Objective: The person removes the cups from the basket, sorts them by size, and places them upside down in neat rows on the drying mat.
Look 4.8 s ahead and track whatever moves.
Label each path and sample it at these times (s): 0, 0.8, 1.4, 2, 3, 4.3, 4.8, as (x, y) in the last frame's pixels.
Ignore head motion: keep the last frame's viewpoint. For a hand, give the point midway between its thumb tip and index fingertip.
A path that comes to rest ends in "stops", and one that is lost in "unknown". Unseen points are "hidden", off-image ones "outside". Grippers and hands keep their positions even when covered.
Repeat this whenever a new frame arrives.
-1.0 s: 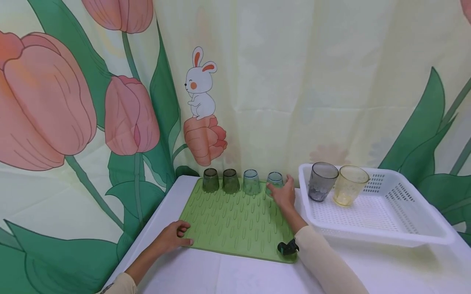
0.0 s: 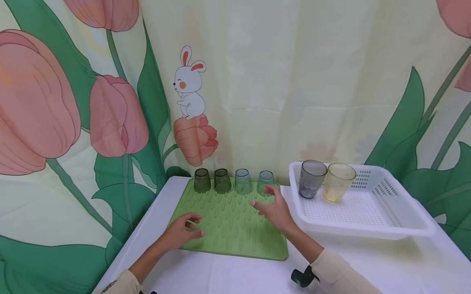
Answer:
tall yellow translucent cup: (338, 182) (338, 182) (338, 182) (338, 182) (338, 182) (345, 188) (339, 194)
left hand: (205, 226) (235, 218) (248, 213) (256, 211) (259, 214) (273, 212) (280, 207)
right hand: (262, 194) (276, 211) (297, 215) (333, 186) (349, 172) (352, 178) (347, 186)

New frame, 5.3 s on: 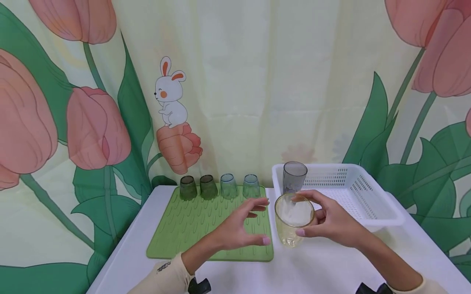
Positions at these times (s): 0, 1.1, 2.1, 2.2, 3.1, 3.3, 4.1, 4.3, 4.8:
tall yellow translucent cup: (293, 219) (267, 244) (266, 233) (266, 233) (267, 229) (268, 229) (266, 228) (261, 227) (252, 226)
left hand: (273, 219) (271, 238) (269, 223) (268, 223) (257, 221) (255, 222) (248, 229) (245, 230) (240, 232)
right hand: (299, 214) (276, 238) (259, 256) (260, 260) (284, 248) (287, 244) (287, 228) (284, 225) (273, 218)

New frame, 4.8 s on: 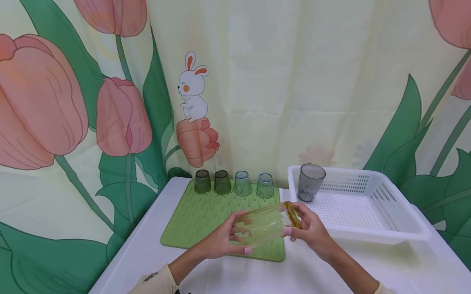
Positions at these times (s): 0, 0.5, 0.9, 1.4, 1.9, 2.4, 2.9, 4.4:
tall yellow translucent cup: (266, 225) (259, 222) (258, 219) (254, 216) (252, 216) (241, 210) (226, 202) (198, 191)
left hand: (253, 229) (244, 228) (232, 225) (212, 225) (190, 227) (183, 232) stops
right hand: (287, 219) (277, 213) (272, 208) (264, 204) (259, 203) (244, 197) (228, 188) (202, 180)

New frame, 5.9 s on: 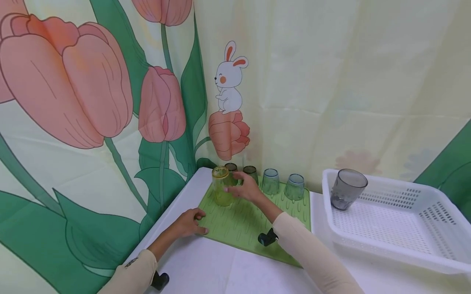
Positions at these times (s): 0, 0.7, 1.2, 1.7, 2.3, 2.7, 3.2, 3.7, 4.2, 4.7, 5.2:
left hand: (209, 224) (208, 225) (209, 225) (212, 223) (237, 222) (254, 222) (271, 222) (283, 215) (293, 210) stops
right hand: (231, 181) (245, 190) (260, 202) (275, 212) (298, 221) (311, 223) (330, 204) (353, 181) (363, 172) (360, 179) (356, 184)

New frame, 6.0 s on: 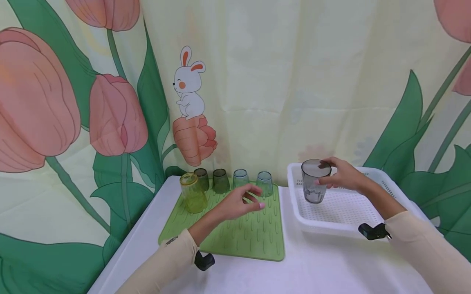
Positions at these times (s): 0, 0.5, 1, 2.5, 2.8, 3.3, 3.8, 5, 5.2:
tall gray translucent cup: (315, 180) (312, 183) (293, 198) (273, 205) (270, 204) (267, 206) (258, 205) (227, 190) (225, 189)
left hand: (267, 200) (270, 192) (282, 192) (273, 194) (266, 194) (251, 203) (240, 211) (194, 232) (193, 233)
right hand: (320, 172) (319, 176) (299, 191) (269, 230) (275, 227) (288, 218) (282, 203) (234, 181) (230, 179)

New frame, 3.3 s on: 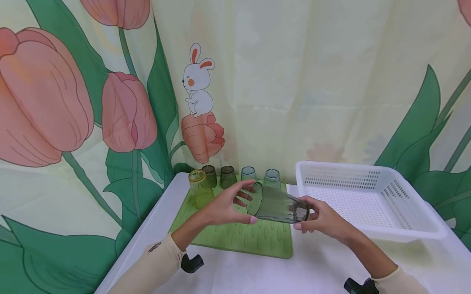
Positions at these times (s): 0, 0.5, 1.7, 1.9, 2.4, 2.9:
tall gray translucent cup: (276, 203) (268, 203) (238, 188) (235, 186) (229, 189) (229, 189)
left hand: (259, 200) (248, 208) (202, 228) stops
right hand: (297, 217) (291, 202) (243, 179) (238, 177) (231, 178) (231, 176)

